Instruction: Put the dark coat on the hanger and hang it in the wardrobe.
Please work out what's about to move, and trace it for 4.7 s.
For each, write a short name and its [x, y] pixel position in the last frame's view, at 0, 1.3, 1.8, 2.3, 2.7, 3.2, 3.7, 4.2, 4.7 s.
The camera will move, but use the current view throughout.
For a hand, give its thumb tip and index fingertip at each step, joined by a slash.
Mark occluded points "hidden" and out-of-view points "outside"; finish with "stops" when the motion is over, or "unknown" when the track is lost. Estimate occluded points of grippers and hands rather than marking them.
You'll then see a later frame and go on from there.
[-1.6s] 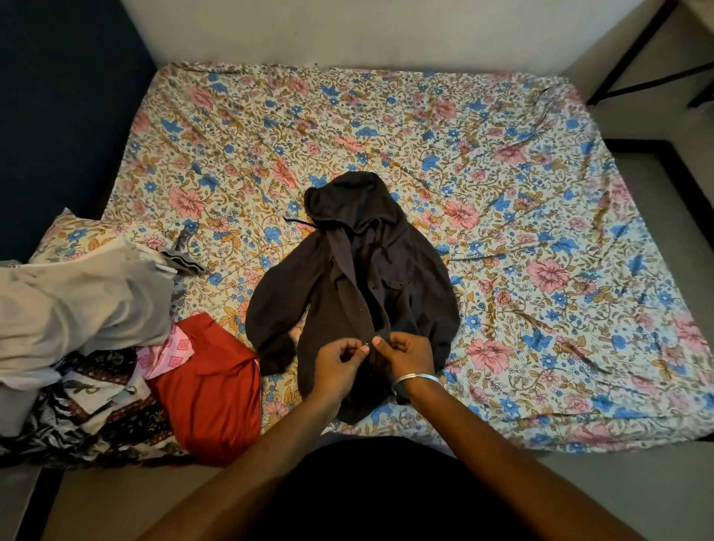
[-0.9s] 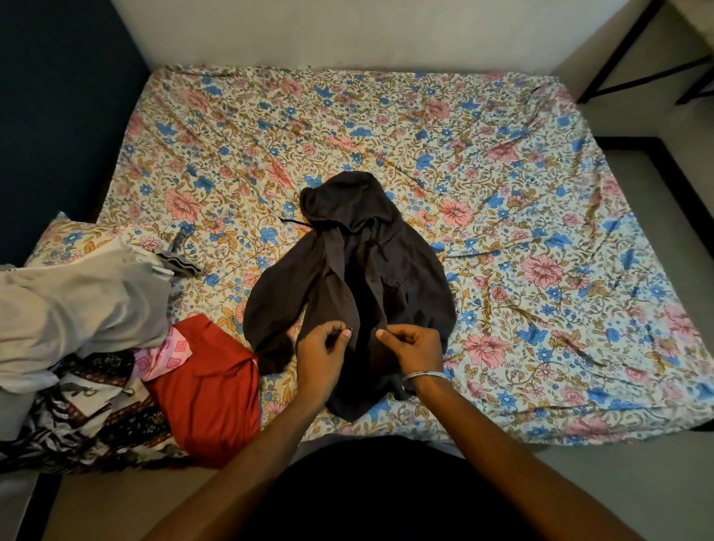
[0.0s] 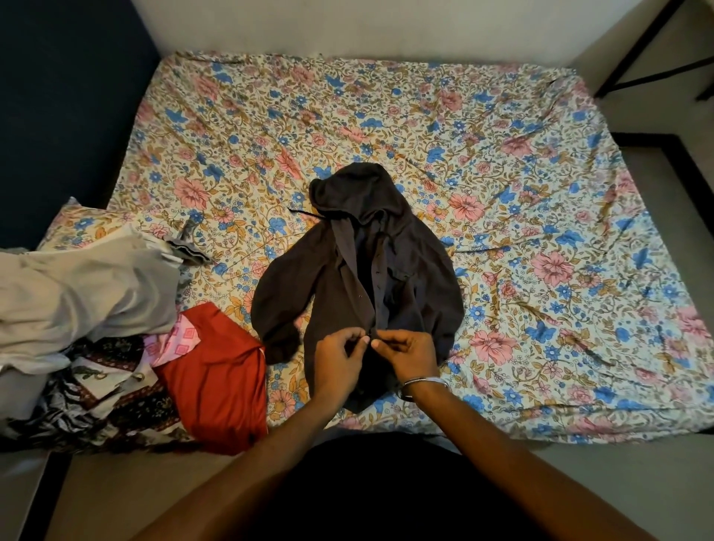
left hand: [366, 337]/[367, 335] [366, 329]/[372, 341] [373, 336]/[371, 333] [365, 330]/[365, 329] [346, 324]/[349, 323] [365, 321]/[362, 318] [367, 336]/[355, 315] [365, 336]/[348, 317] [364, 327]/[351, 322]
right hand: [376, 345]/[379, 333] [367, 348]/[366, 339] [379, 336]/[376, 336] [380, 330]/[376, 338] [385, 325]/[384, 331] [368, 327]/[375, 327] [374, 334]/[379, 327] [375, 342]/[372, 329] [372, 326]/[369, 321]

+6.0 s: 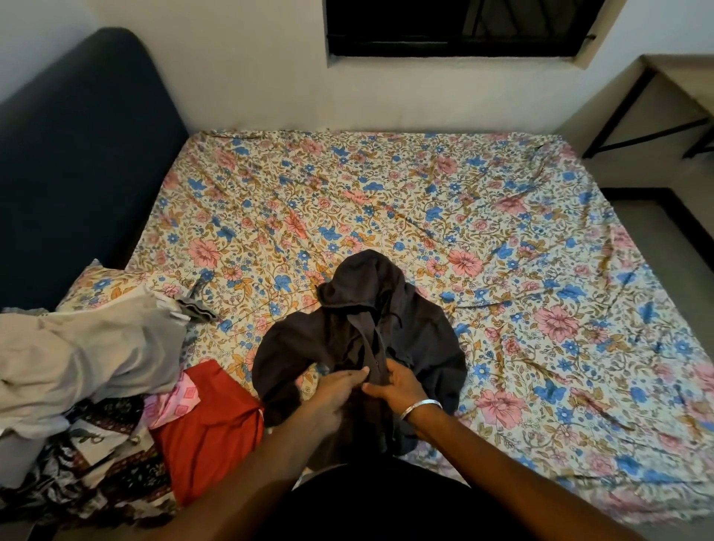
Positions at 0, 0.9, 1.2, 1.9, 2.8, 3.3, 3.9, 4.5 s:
dark hooded coat: [364, 350] [357, 352] [359, 353] [360, 351] [361, 347] [360, 346] [360, 358] [365, 366]
left hand: [370, 373]/[375, 381] [361, 383]/[371, 385] [354, 367]/[358, 371] [357, 379]/[343, 368] [363, 377]/[345, 360] [362, 385]/[346, 379] [347, 407]/[351, 399] [369, 393]/[373, 400]
right hand: [360, 391]/[363, 369] [367, 376]/[364, 375] [378, 368]/[375, 364] [370, 373]/[373, 366] [370, 371]/[373, 363] [371, 363]/[380, 379] [369, 401]/[366, 389] [361, 393]/[362, 405]

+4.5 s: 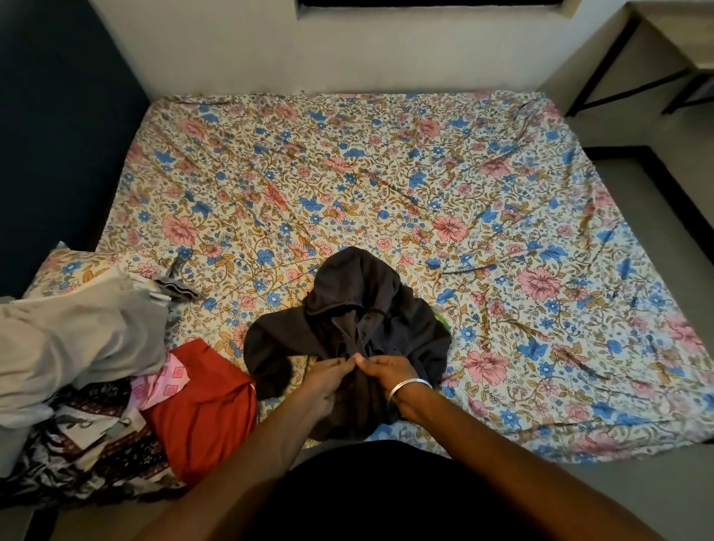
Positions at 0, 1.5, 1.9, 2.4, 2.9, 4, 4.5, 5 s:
dark hooded coat: [354, 335] [352, 336] [352, 336] [352, 334] [352, 333] [356, 345] [355, 349] [352, 352]
left hand: [359, 361]/[364, 367] [345, 364]/[344, 356] [347, 358]/[344, 348] [346, 357]/[345, 346] [350, 359]/[354, 352] [353, 381]/[362, 384] [343, 386]/[343, 371] [348, 387]/[356, 368]
right hand: [351, 361]/[353, 372] [356, 367]/[367, 357] [358, 367]/[364, 358] [361, 360]/[365, 350] [358, 366]/[361, 355] [366, 380]/[370, 376] [391, 380]/[392, 383] [369, 372]/[370, 370]

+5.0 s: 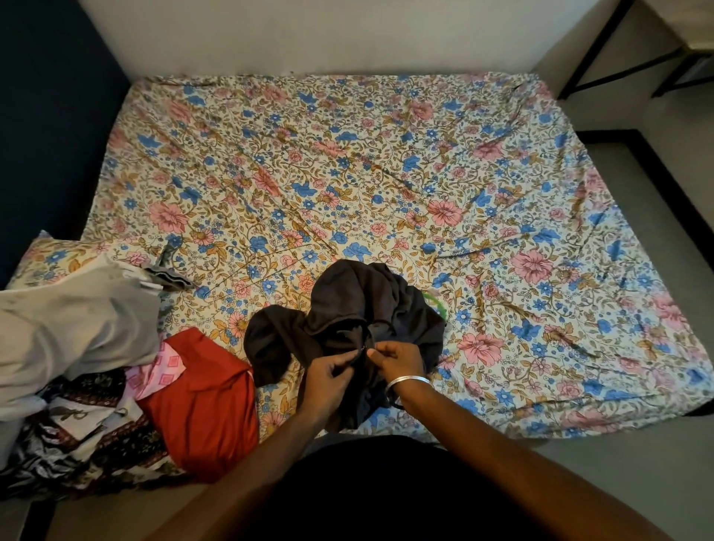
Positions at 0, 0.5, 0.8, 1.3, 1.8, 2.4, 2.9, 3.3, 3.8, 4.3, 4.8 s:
dark hooded coat: [351, 336] [351, 338] [350, 337] [349, 335] [348, 333] [345, 329] [346, 337] [352, 343] [361, 336] [353, 340] [347, 319]
left hand: [348, 370]/[355, 351] [346, 370]/[354, 352] [347, 369]/[358, 349] [348, 371]/[360, 349] [345, 365]/[353, 346] [345, 364]/[354, 346] [338, 397]/[353, 396] [330, 332]/[309, 325] [343, 285]/[344, 288] [344, 328]/[330, 308] [318, 258]/[316, 256]
right hand: [369, 355]/[369, 353] [363, 358]/[369, 352] [365, 354]/[369, 348] [363, 354]/[368, 348] [364, 351]/[366, 347] [362, 352]/[363, 347] [353, 389]/[355, 386] [375, 324]/[386, 305] [380, 315]/[382, 319] [406, 301]/[397, 291] [398, 274]/[394, 270]

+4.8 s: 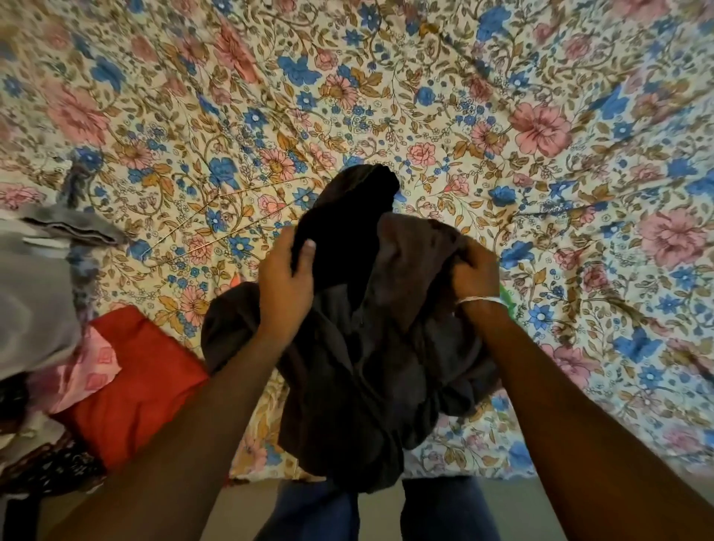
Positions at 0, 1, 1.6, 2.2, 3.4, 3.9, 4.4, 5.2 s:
dark hooded coat: [359, 340] [356, 342] [361, 336] [377, 248] [382, 292] [383, 300] [416, 292] [420, 296]
left hand: [308, 236]/[307, 224] [389, 326]/[403, 302] [326, 293]/[317, 286] [276, 85]/[278, 47] [323, 483]/[317, 466] [428, 366]/[426, 317] [410, 370]/[393, 330] [328, 459]/[321, 442]
right hand: [453, 256]/[445, 244] [412, 288]/[420, 276] [431, 268]/[436, 277] [505, 88]/[511, 48] [449, 448]/[462, 440] [450, 358]/[459, 356] [632, 328]/[679, 297] [560, 516]/[567, 514]

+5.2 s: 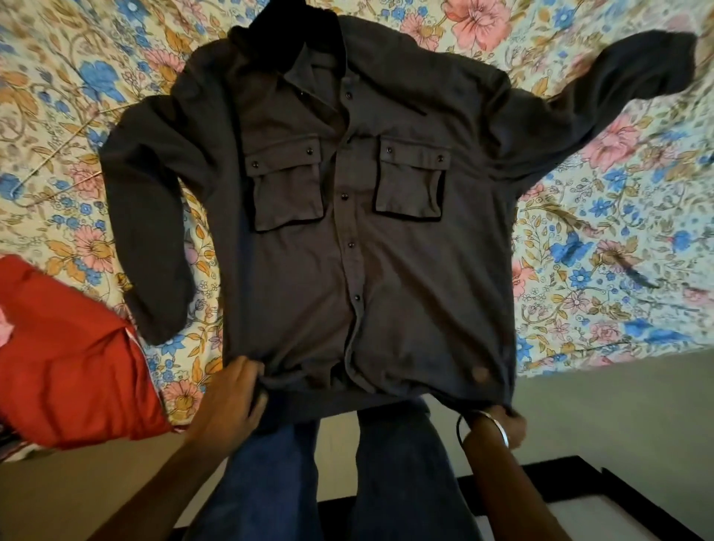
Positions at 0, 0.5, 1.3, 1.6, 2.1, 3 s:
dark hooded coat: [357, 218] [341, 226] [320, 211] stops
thin metal wire hanger: [73, 159] [73, 159] [73, 159] [73, 159] [73, 159] [92, 119]
left hand: [268, 390]/[261, 375] [205, 440]/[214, 405] [222, 259]/[213, 246] [178, 271]/[161, 247] [63, 188]/[52, 167] [67, 126]/[46, 109]
right hand: [496, 410]/[503, 408] [471, 385]/[464, 378] [304, 238]/[297, 222] [235, 286]/[228, 249] [96, 140]/[84, 110] [56, 55]/[88, 83]

